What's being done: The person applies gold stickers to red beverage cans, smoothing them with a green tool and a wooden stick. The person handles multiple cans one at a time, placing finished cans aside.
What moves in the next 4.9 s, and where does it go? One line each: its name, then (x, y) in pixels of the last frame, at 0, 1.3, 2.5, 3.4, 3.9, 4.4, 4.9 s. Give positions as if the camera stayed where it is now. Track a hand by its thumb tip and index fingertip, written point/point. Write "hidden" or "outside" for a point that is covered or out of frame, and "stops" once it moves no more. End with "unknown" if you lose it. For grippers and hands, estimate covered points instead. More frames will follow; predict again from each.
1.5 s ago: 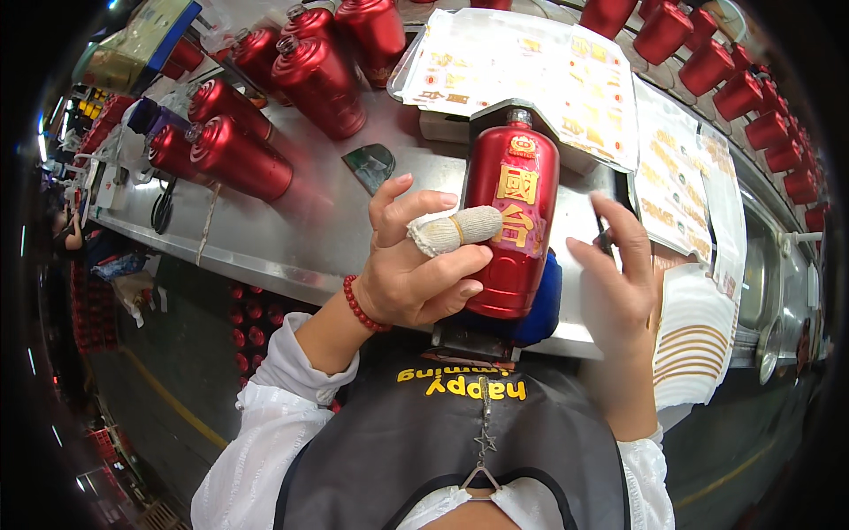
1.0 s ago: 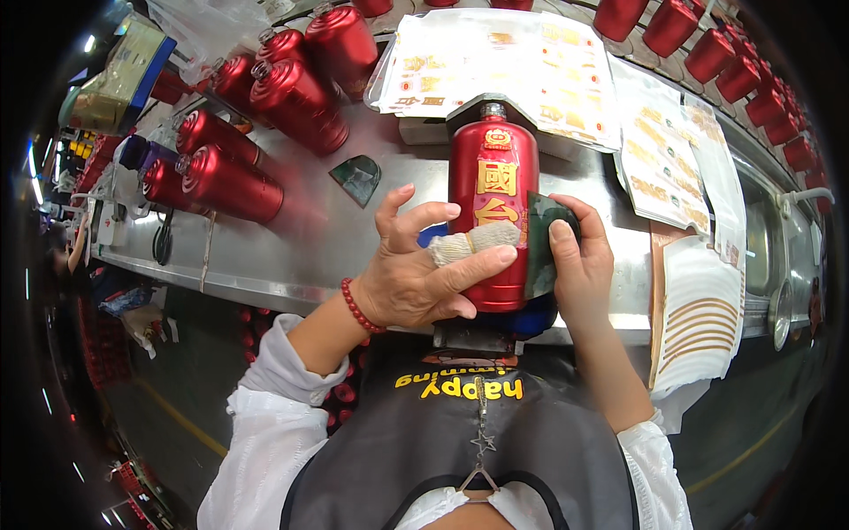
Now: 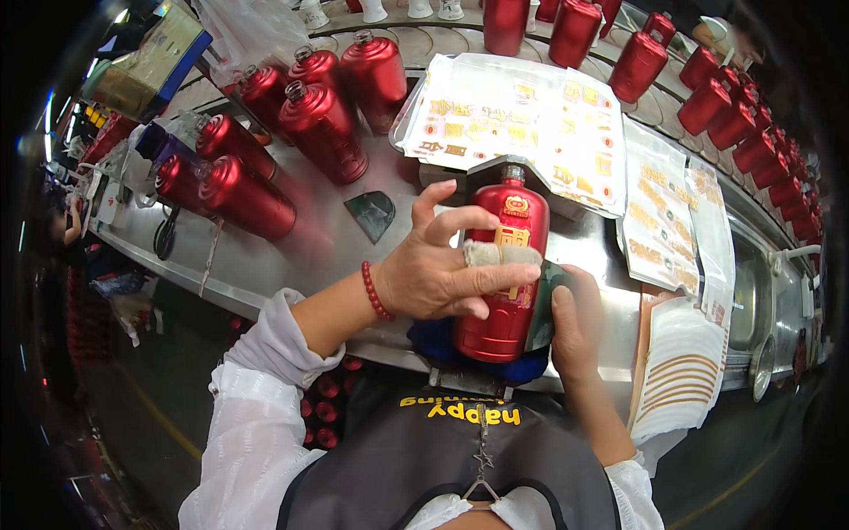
dark green scraper: (547, 303) (526, 252) hidden hidden (597, 324) (589, 319) (579, 313)
gold dragon sticker with green seal: hidden hidden (656, 172) (552, 280) (520, 292) (513, 293) (509, 292)
left hand: (494, 316)/(525, 266) (495, 351)/(470, 261) (463, 370)/(473, 298) (489, 341)/(480, 331) (471, 310)/(456, 314) (470, 305)/(453, 310) (467, 305)/(449, 307)
right hand: (556, 288)/(556, 268) (529, 301)/(521, 283) (676, 186)/(689, 192) (625, 319)/(651, 314) (565, 314)/(581, 320) (557, 309)/(574, 316) (548, 305)/(565, 309)

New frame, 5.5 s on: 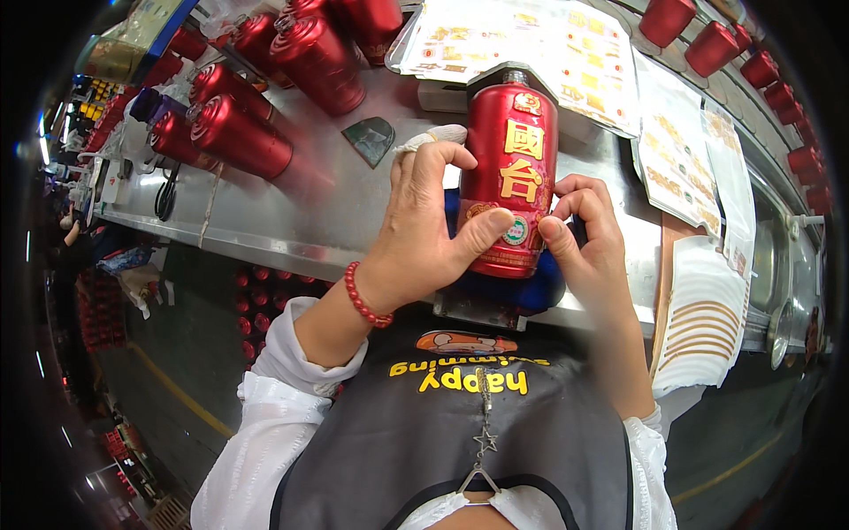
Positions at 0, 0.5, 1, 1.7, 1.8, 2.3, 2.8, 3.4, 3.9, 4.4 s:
dark green scraper: (576, 229) (573, 229) (573, 228) (595, 225) (608, 242) (594, 261) (579, 280) (504, 314) (581, 263) (556, 258)
gold dragon sticker with green seal: (516, 231) (513, 228) (510, 228) (508, 223) (509, 224) (502, 221) (496, 220) (524, 217) (512, 208) (526, 213)
left hand: (506, 219)/(462, 165) (510, 218)/(464, 159) (516, 225)/(463, 159) (495, 249)/(457, 161) (495, 251)/(458, 161) (490, 254)/(455, 157) (487, 270)/(452, 157) (492, 272)/(472, 184) (516, 275)/(551, 273) (490, 273)/(486, 218)
right hand: (537, 220)/(559, 224) (530, 230)/(558, 221) (531, 228)/(555, 218) (571, 228)/(591, 188) (598, 234)/(613, 190) (550, 286)/(542, 248) (568, 281)/(578, 243) (524, 301)/(525, 278) (596, 251)/(593, 237) (567, 239)/(568, 221)

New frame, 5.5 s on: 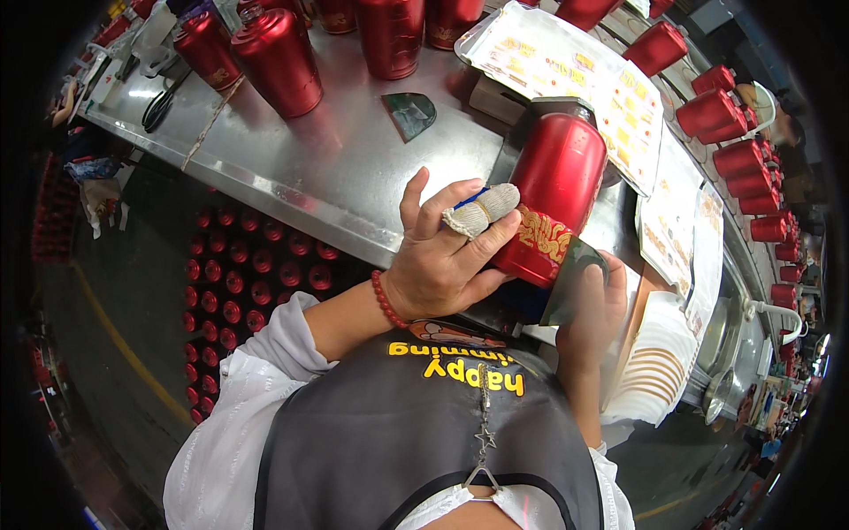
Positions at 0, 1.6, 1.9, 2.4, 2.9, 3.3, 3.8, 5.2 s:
dark green scraper: (572, 278) (568, 281) (572, 282) (578, 268) (576, 267) (571, 267) (567, 262) (553, 244)
gold dragon sticker with green seal: (543, 235) (542, 234) (532, 224) (541, 243) (510, 227) (512, 226) (514, 228) (506, 225)
left hand: (506, 272)/(517, 216) (518, 219)/(497, 217) (535, 295)/(579, 253) (512, 279)/(521, 188) (511, 281)/(504, 177) (514, 282)/(510, 177) (505, 279)/(493, 175) (502, 276)/(509, 174)
right hand: (591, 267)/(589, 255) (590, 269)/(586, 256) (588, 270)/(585, 256) (545, 283)/(557, 246) (553, 280)/(560, 240) (550, 277)/(556, 237) (546, 279)/(552, 239) (563, 232)/(574, 210)

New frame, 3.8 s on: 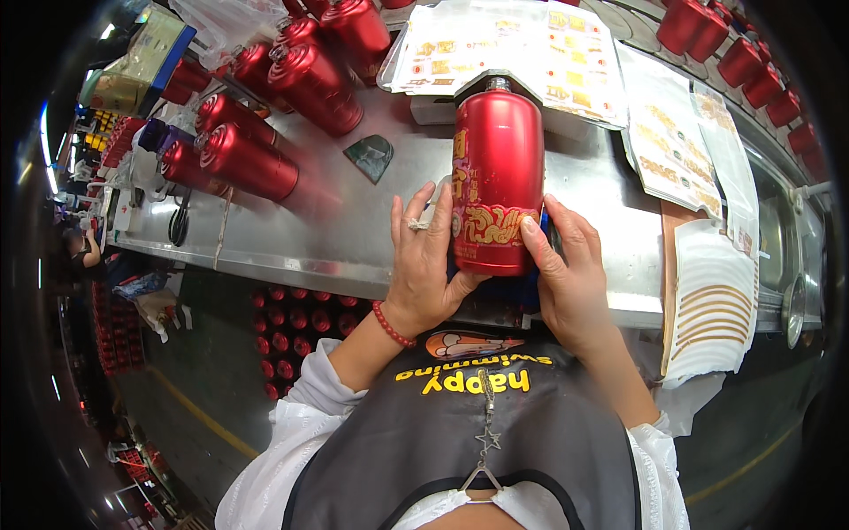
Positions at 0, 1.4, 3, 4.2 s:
dark green scraper: (553, 236) (519, 226) (558, 237) (564, 221)
gold dragon sticker with green seal: (484, 224) (474, 224) (503, 222) (505, 217)
left hand: (496, 275)/(442, 184) (495, 273)/(449, 179) (506, 269)/(457, 165) (513, 270)/(464, 172)
right hand: (544, 260)/(520, 220) (523, 210)/(530, 182) (570, 215)/(566, 201) (569, 195)/(569, 173)

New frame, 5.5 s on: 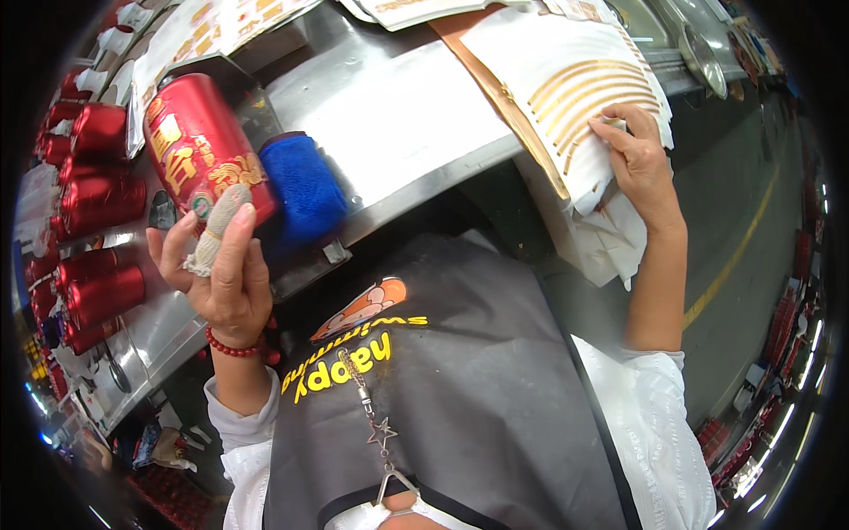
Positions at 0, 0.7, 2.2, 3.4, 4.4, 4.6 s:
thin gold strip sticker: (600, 130) (600, 130) (608, 121) (600, 145) (294, 228) (239, 257)
left hand: (250, 236)/(251, 211) (392, 228)/(419, 199) (534, 198)/(571, 184) (558, 210)/(565, 194) (278, 242)/(266, 245) (238, 264)/(233, 268)
right hand: (619, 140)/(599, 124) (583, 143)/(586, 140) (601, 172)/(586, 148) (590, 177)/(599, 172) (357, 198)/(373, 183) (293, 221)/(311, 208)

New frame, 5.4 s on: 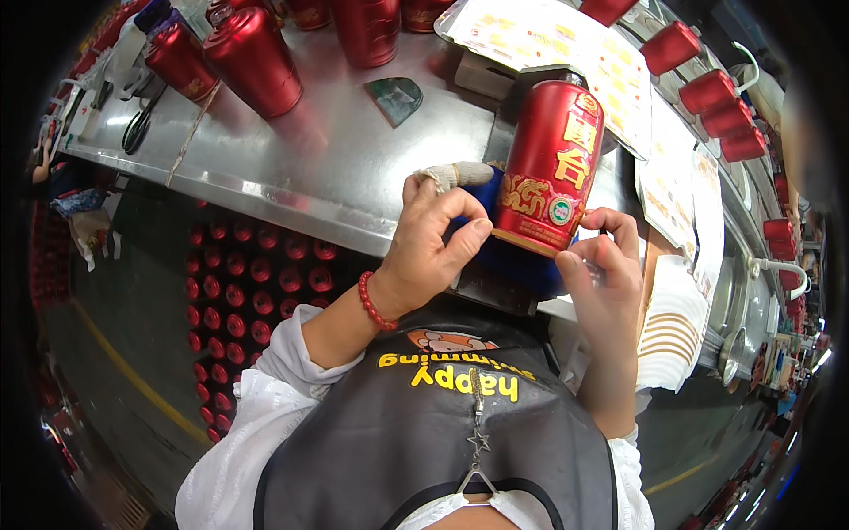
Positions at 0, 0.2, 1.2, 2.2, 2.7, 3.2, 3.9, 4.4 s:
gold dragon sticker with green seal: (554, 209) (555, 207) (544, 196) (543, 192) stops
thin gold strip sticker: (524, 242) (529, 243) (542, 244) stops
left hand: (487, 235)/(480, 218) (503, 240)/(497, 183) (512, 233)/(500, 223) (509, 229)/(492, 223) (507, 229)/(494, 223) (505, 226)/(492, 218) (503, 223)/(491, 185) (504, 215)/(491, 175)

